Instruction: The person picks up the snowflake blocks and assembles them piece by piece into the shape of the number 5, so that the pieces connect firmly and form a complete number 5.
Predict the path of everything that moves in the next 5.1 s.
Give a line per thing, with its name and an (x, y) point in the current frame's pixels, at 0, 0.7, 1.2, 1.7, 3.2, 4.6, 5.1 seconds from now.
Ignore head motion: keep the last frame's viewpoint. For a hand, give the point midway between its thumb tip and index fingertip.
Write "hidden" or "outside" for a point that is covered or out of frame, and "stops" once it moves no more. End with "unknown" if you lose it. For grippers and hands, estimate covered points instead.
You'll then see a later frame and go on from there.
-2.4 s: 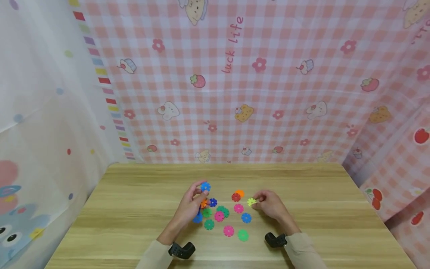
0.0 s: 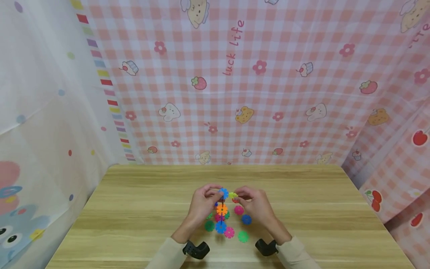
blue and orange snowflake block assembly: (222, 210) (222, 212) (222, 213) (219, 215) (216, 216) (209, 208) (211, 209)
yellow snowflake block: (232, 196) (231, 196) (230, 198) (228, 199) (223, 199) (215, 191) (216, 191)
left hand: (221, 187) (222, 189) (223, 192) (221, 192) (220, 195) (211, 188) (213, 190)
right hand: (233, 194) (230, 195) (232, 197) (230, 199) (238, 201) (241, 229) (242, 229)

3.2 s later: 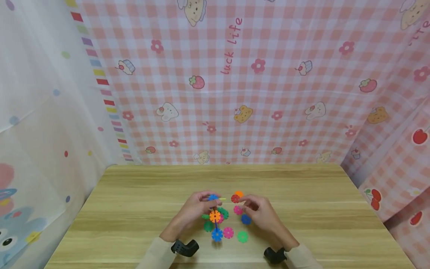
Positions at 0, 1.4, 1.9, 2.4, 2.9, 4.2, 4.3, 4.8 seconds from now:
blue and orange snowflake block assembly: (215, 216) (207, 208) (210, 210) (206, 208) (208, 210) (215, 215) stops
yellow snowflake block: (222, 199) (214, 191) (215, 192) (214, 192) (217, 195) (223, 200) stops
light green snowflake block: (243, 236) (242, 237) (243, 234) (243, 227) (238, 204) (231, 198) stops
left hand: (219, 196) (210, 189) (212, 190) (211, 188) (215, 192) (222, 196) stops
right hand: (237, 202) (240, 230) (241, 229) (242, 222) (240, 200) (232, 193) stops

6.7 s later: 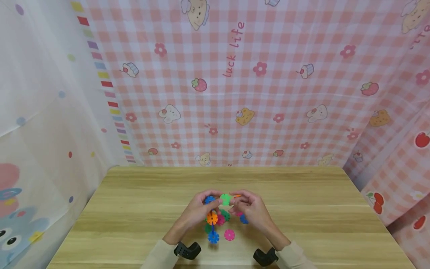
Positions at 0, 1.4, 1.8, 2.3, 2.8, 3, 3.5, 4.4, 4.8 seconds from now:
blue and orange snowflake block assembly: (212, 219) (197, 216) (197, 215) (198, 215) (200, 216) (202, 218) (205, 219) (209, 220) (209, 221)
light green snowflake block: (226, 199) (208, 196) (209, 195) (210, 196) (212, 197) (214, 198) (219, 200) (223, 201) (225, 203)
pink snowflake block: (230, 235) (230, 235) (229, 234) (229, 234) (228, 220) (230, 209) (231, 200) stops
left hand: (222, 194) (205, 192) (205, 190) (207, 190) (210, 191) (212, 192) (216, 194) (220, 195) (222, 197)
right hand: (230, 195) (227, 231) (229, 229) (228, 228) (228, 213) (231, 205) (231, 198) (230, 200) (232, 202)

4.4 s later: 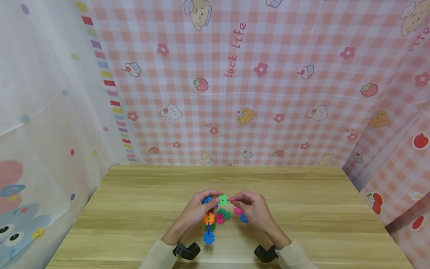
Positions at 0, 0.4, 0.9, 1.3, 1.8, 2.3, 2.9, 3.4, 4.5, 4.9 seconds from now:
blue and orange snowflake block assembly: (209, 219) (210, 220) (210, 219) (210, 220) (209, 221) (209, 222) (203, 218) stops
light green snowflake block: (223, 200) (225, 202) (225, 202) (225, 203) (225, 204) (224, 204) (214, 198) (208, 195) stops
pink snowflake block: (232, 200) (233, 201) (233, 202) (233, 203) (233, 204) (232, 203) (222, 196) (216, 193) stops
left hand: (221, 194) (223, 196) (223, 196) (223, 196) (224, 198) (222, 197) (214, 192) (208, 189) stops
right hand: (231, 199) (232, 201) (231, 201) (232, 202) (232, 203) (230, 201) (240, 197) (244, 206) (243, 214) (244, 214)

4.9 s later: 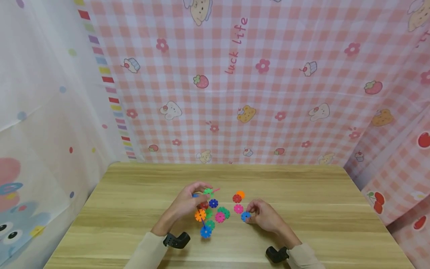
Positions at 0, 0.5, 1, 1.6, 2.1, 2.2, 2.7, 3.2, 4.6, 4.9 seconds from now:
blue and orange snowflake block assembly: (200, 215) (200, 218) (201, 220) (203, 220) (203, 221) (203, 221) (203, 222) (202, 221) (186, 223) (186, 223)
light green snowflake block: (208, 191) (209, 196) (211, 198) (213, 199) (214, 201) (214, 201) (214, 201) (213, 200) (194, 200) (191, 199)
pink snowflake block: (216, 190) (218, 195) (221, 197) (222, 198) (223, 200) (223, 200) (223, 201) (222, 200) (202, 198) (198, 196)
blue snowflake block: (246, 217) (242, 205) (232, 196) (230, 196) (230, 197) (230, 198) (230, 199) (229, 198) (208, 196) (205, 194)
left hand: (211, 189) (214, 192) (218, 196) (220, 197) (220, 198) (220, 198) (221, 198) (220, 198) (203, 197) (200, 196)
right hand: (244, 213) (242, 200) (232, 190) (229, 192) (229, 195) (229, 195) (229, 196) (228, 195) (219, 204) (212, 216)

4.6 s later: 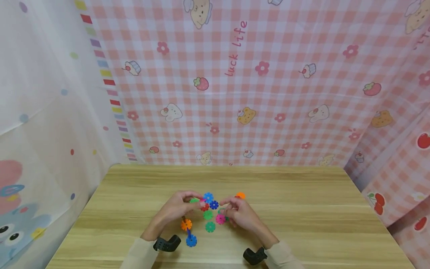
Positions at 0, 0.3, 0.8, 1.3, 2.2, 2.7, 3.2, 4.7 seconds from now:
blue and orange snowflake block assembly: (187, 224) (186, 224) (191, 228) (192, 227) (202, 233) (206, 238) (208, 238) (212, 238)
yellow snowflake block: hidden hidden (187, 212) (186, 213) (192, 219) (196, 225) (197, 224) (200, 224)
light green snowflake block: (194, 201) (191, 200) (193, 208) (191, 207) (196, 212) (199, 216) (200, 216) (204, 215)
pink snowflake block: (202, 200) (199, 198) hidden hidden hidden (203, 210) (203, 208) (206, 207)
blue snowflake block: (208, 197) (205, 195) (203, 195) (200, 193) (202, 197) (205, 201) (206, 200) (209, 199)
dark green snowflake block: (210, 226) (210, 226) (210, 227) (212, 226) (214, 207) (214, 204) stops
left hand: (204, 198) (201, 197) (199, 196) (199, 191) (202, 193) (204, 198) (204, 196) (208, 195)
right hand: (219, 206) (212, 218) (209, 223) (211, 223) (216, 205) (215, 202) stops

